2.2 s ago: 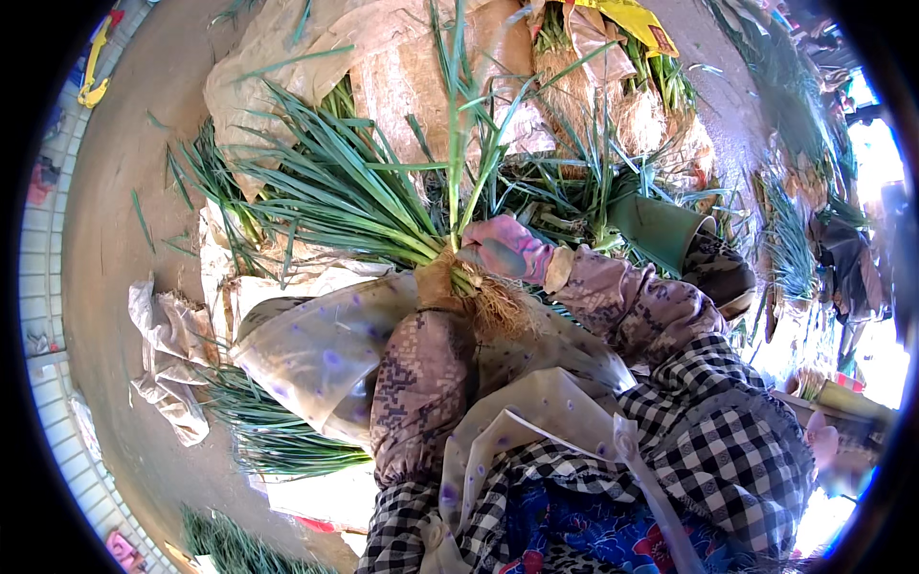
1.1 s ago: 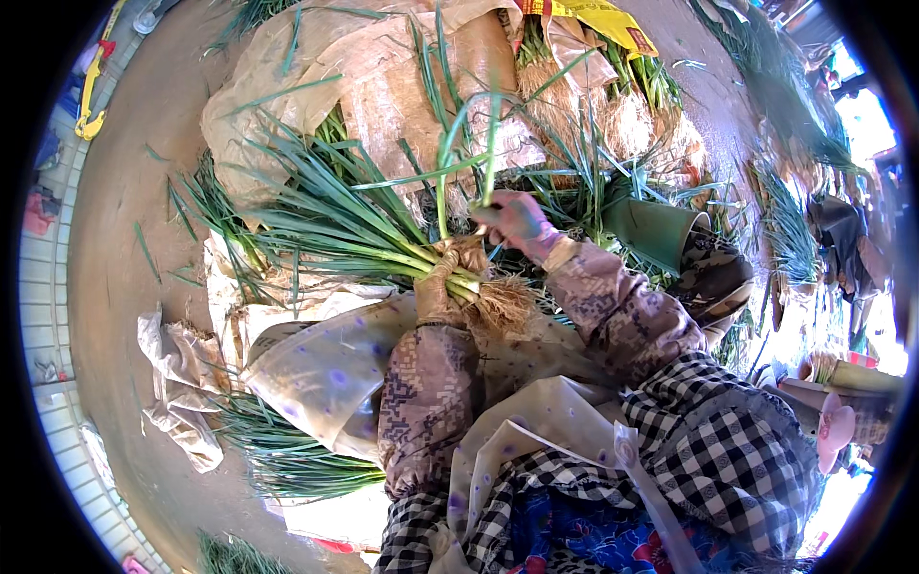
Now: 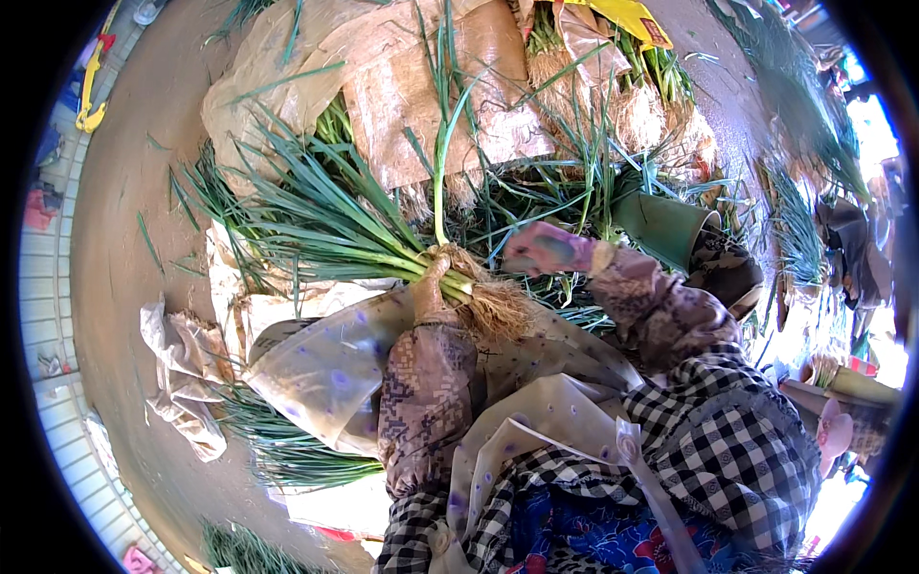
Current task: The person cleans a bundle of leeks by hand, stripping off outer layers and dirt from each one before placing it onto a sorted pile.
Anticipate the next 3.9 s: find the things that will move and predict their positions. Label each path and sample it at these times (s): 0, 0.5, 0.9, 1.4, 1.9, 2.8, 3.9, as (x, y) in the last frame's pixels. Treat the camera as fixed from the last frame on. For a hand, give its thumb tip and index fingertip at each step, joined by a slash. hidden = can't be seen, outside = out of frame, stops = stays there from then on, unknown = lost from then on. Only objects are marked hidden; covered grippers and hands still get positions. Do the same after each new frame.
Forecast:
bundle of cleaned leeks: (365, 237) (368, 233) (366, 235) (379, 209) (340, 238) (343, 225) (344, 220)
loose green leek leaf: hidden hidden hidden (585, 192) (557, 125) hidden hidden
left hand: (444, 255)/(448, 250) (459, 261)/(459, 258) (452, 247)/(454, 245) (472, 248)/(468, 247) (397, 248)/(400, 247) (408, 237)/(411, 238) (406, 223)/(412, 218)
right hand: (510, 264)/(514, 267) (468, 244)/(467, 233) (497, 251)/(496, 246) (495, 263)/(494, 252) (587, 187)/(611, 170) (545, 305)/(549, 299) (516, 226)/(511, 220)

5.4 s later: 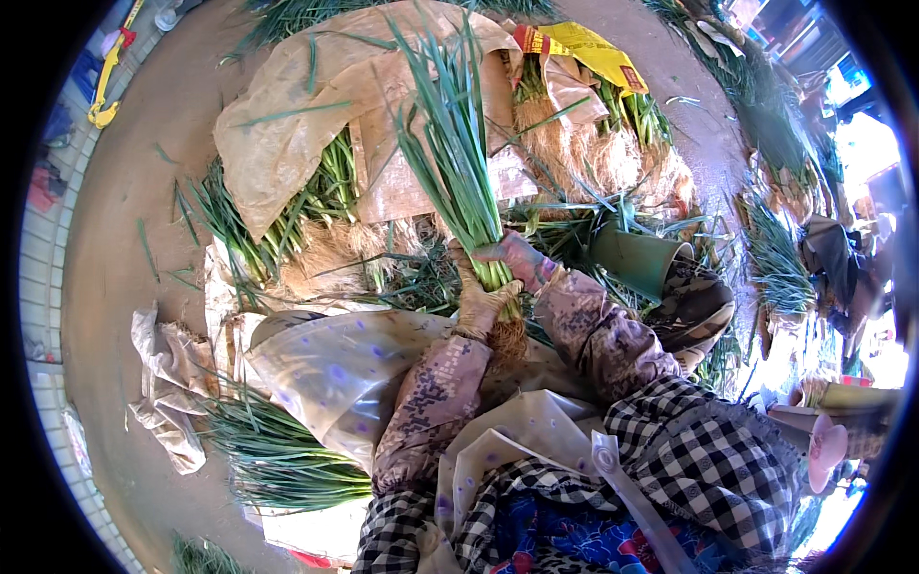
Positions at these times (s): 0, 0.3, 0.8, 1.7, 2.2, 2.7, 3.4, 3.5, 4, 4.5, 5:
bundle of cleaned leeks: (465, 194) (433, 219) (445, 229) (450, 234) (453, 230) (448, 237) (452, 185) (431, 170) (362, 196) (273, 211) (203, 271)
left hand: (519, 283)/(472, 249) (503, 296)/(490, 285) (490, 308)/(481, 308) (473, 313)/(455, 308) (476, 312)/(456, 311) (469, 316)/(449, 313) (390, 258)/(386, 260) (354, 240)/(349, 239) (250, 224)/(257, 206) (159, 265)/(152, 253) (191, 373)/(170, 371)
right hand: (476, 258)/(462, 237) (462, 273)/(458, 253) (462, 139)/(463, 144) (422, 183)/(422, 178) (566, 210)/(571, 208) (418, 176)/(410, 173) (548, 150)/(553, 155) (560, 159)/(565, 157) (465, 121)/(466, 115) (579, 196)/(580, 196) (541, 201)/(541, 196)

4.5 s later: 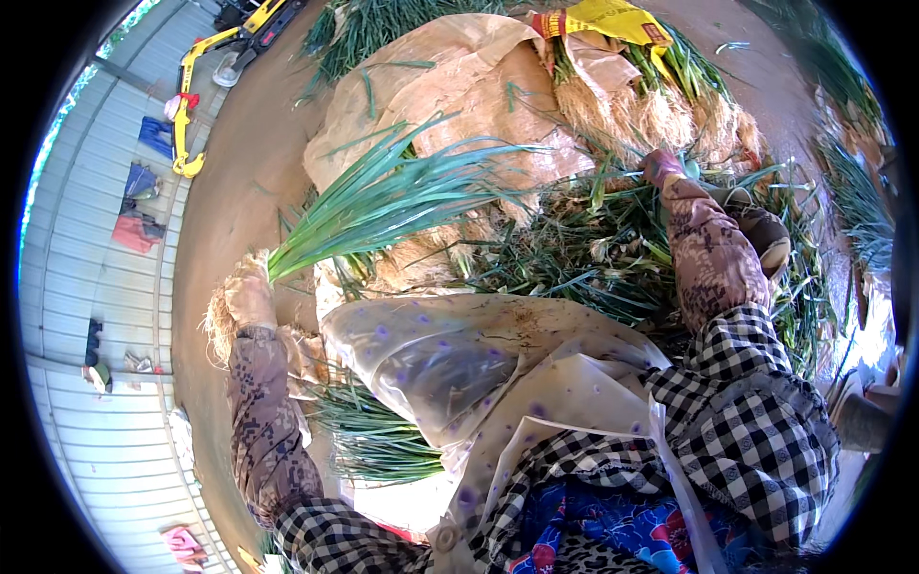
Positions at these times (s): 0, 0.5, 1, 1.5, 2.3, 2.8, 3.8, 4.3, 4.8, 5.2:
bundle of cleaned leeks: (352, 218) (298, 273) (308, 403) (344, 416) (317, 488) (411, 443) (406, 447) (412, 455) stops
bunch of cleaned leeks: (381, 438) (381, 438) (381, 438) (381, 438) (381, 438) (381, 438) (381, 438) (348, 426) (385, 443) (387, 441)
left hand: (252, 274)/(245, 265) (286, 359)/(267, 358) (333, 474)/(319, 474) (350, 490)/(336, 487) (374, 502)/(368, 504) (448, 428)/(455, 433) (456, 434)/(460, 438) (409, 396)/(414, 399) (454, 419)/(464, 422) (455, 433)/(446, 445)
right hand: (646, 161)/(649, 162) (609, 172)/(608, 168) (419, 188)/(416, 180) (281, 393)/(256, 401) (370, 137)/(382, 137) (433, 121)/(442, 126) (445, 117)/(451, 121) (445, 113)/(451, 118) (478, 110)/(486, 114) (486, 104)/(491, 108)

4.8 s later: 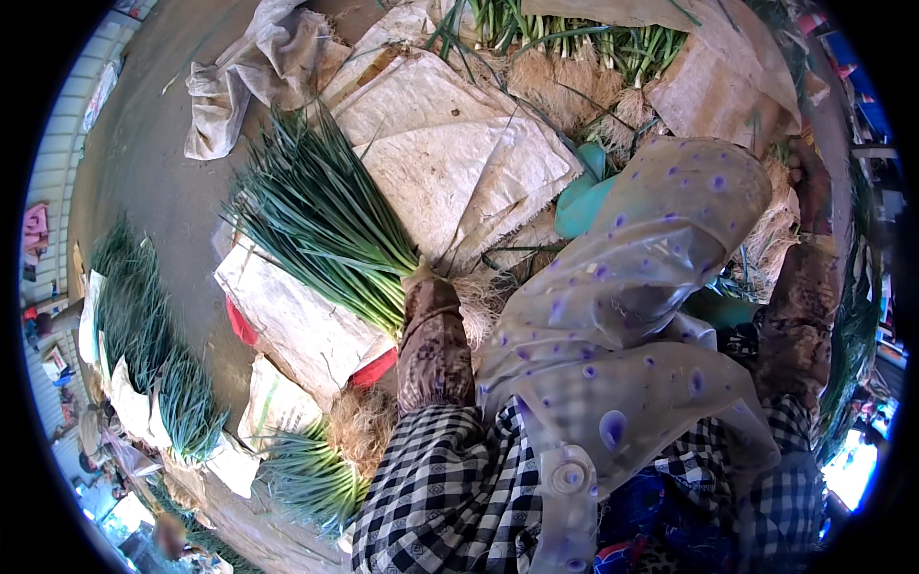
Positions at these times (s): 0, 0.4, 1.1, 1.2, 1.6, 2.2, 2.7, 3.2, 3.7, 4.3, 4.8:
left hand: (429, 252)/(430, 262) (417, 266)/(391, 270) (413, 285)/(396, 282) (395, 284)/(376, 283) (363, 286)/(366, 289) (366, 297)/(363, 299) (387, 285)/(381, 274) (414, 275)/(425, 266) (426, 285)/(427, 278) (469, 207)/(460, 200) (442, 209)/(428, 200)
right hand: (803, 146)/(795, 147) (804, 149)/(795, 147) (805, 143)/(798, 144) (804, 142)/(795, 143) (804, 141)/(793, 141) (742, 78)/(721, 71) (410, 291)/(412, 288) (435, 236)/(432, 235) (873, 263)/(868, 253) (732, 396)/(730, 397) (787, 339)/(794, 331)

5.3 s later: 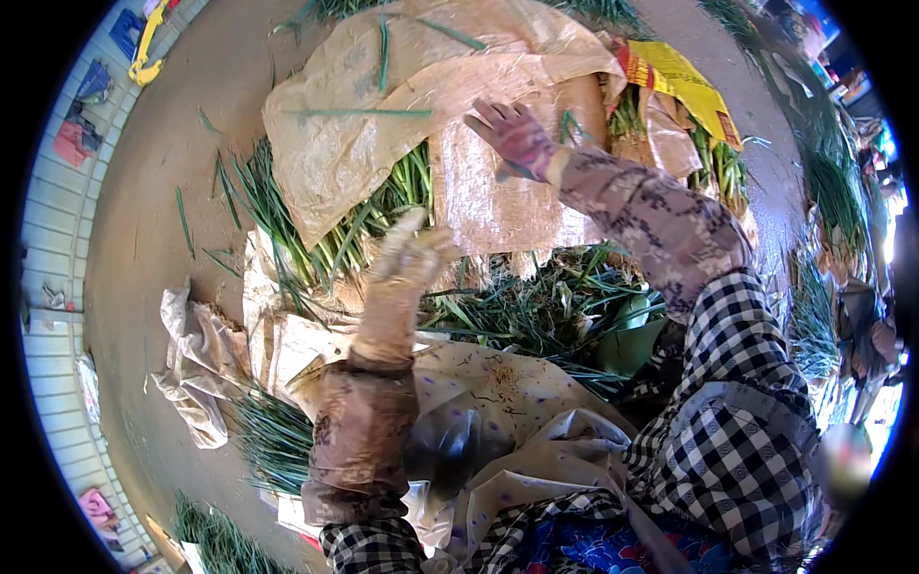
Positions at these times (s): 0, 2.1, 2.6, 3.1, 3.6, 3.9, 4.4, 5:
pale beige woven sack: (381, 100) (746, 364) (792, 452) (768, 495) (697, 477) (701, 469) hidden hidden
orange woven sack with printed characters: (510, 179) (510, 179) (510, 179) (510, 179) (510, 179) (510, 179) (510, 179) (658, 144)
left hand: (432, 255)/(431, 219) (439, 279)/(436, 266) (469, 260)/(457, 242) (488, 254)/(471, 234) (436, 263)/(412, 250) (418, 257)/(392, 251) (456, 215)/(442, 205) (414, 232)/(398, 220)
right hand: (499, 171)/(471, 117) (743, 419)/(741, 425) unknown

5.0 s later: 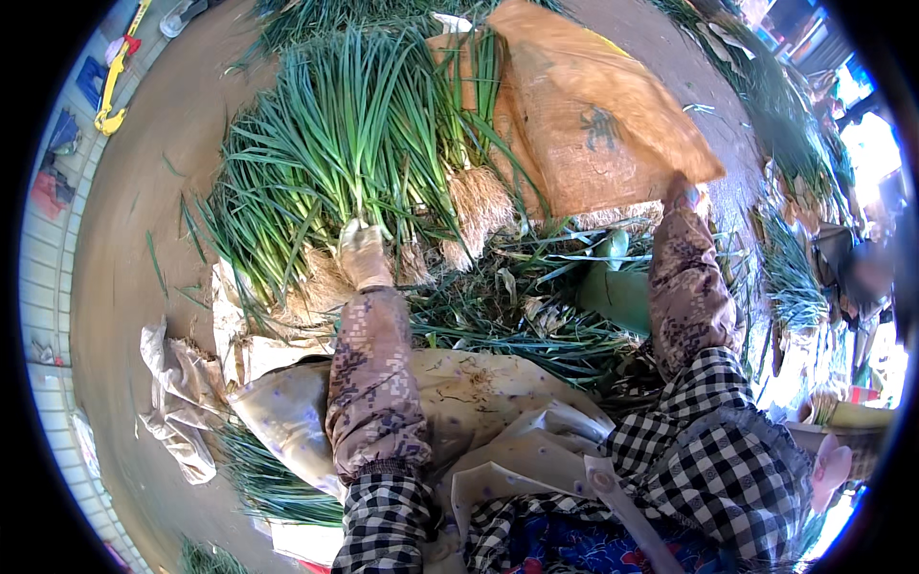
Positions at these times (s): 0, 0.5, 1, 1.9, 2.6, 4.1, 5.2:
bunch of uncleaned leeks: (395, 151) (395, 151) (395, 151) (396, 136) (389, 141) (384, 173) (396, 181)
left hand: (372, 229)/(357, 219) (341, 234)/(326, 231) (385, 206)/(350, 203) (401, 166)/(380, 155) (398, 203)/(349, 191) (410, 255)/(401, 237) (399, 255)/(410, 243)
right hand: (667, 155)/(661, 165) (536, 255)/(538, 267) (504, 144)/(525, 122) (439, 147)/(454, 144) (441, 182)/(460, 139) (531, 216)/(532, 207) (421, 228)/(419, 209)

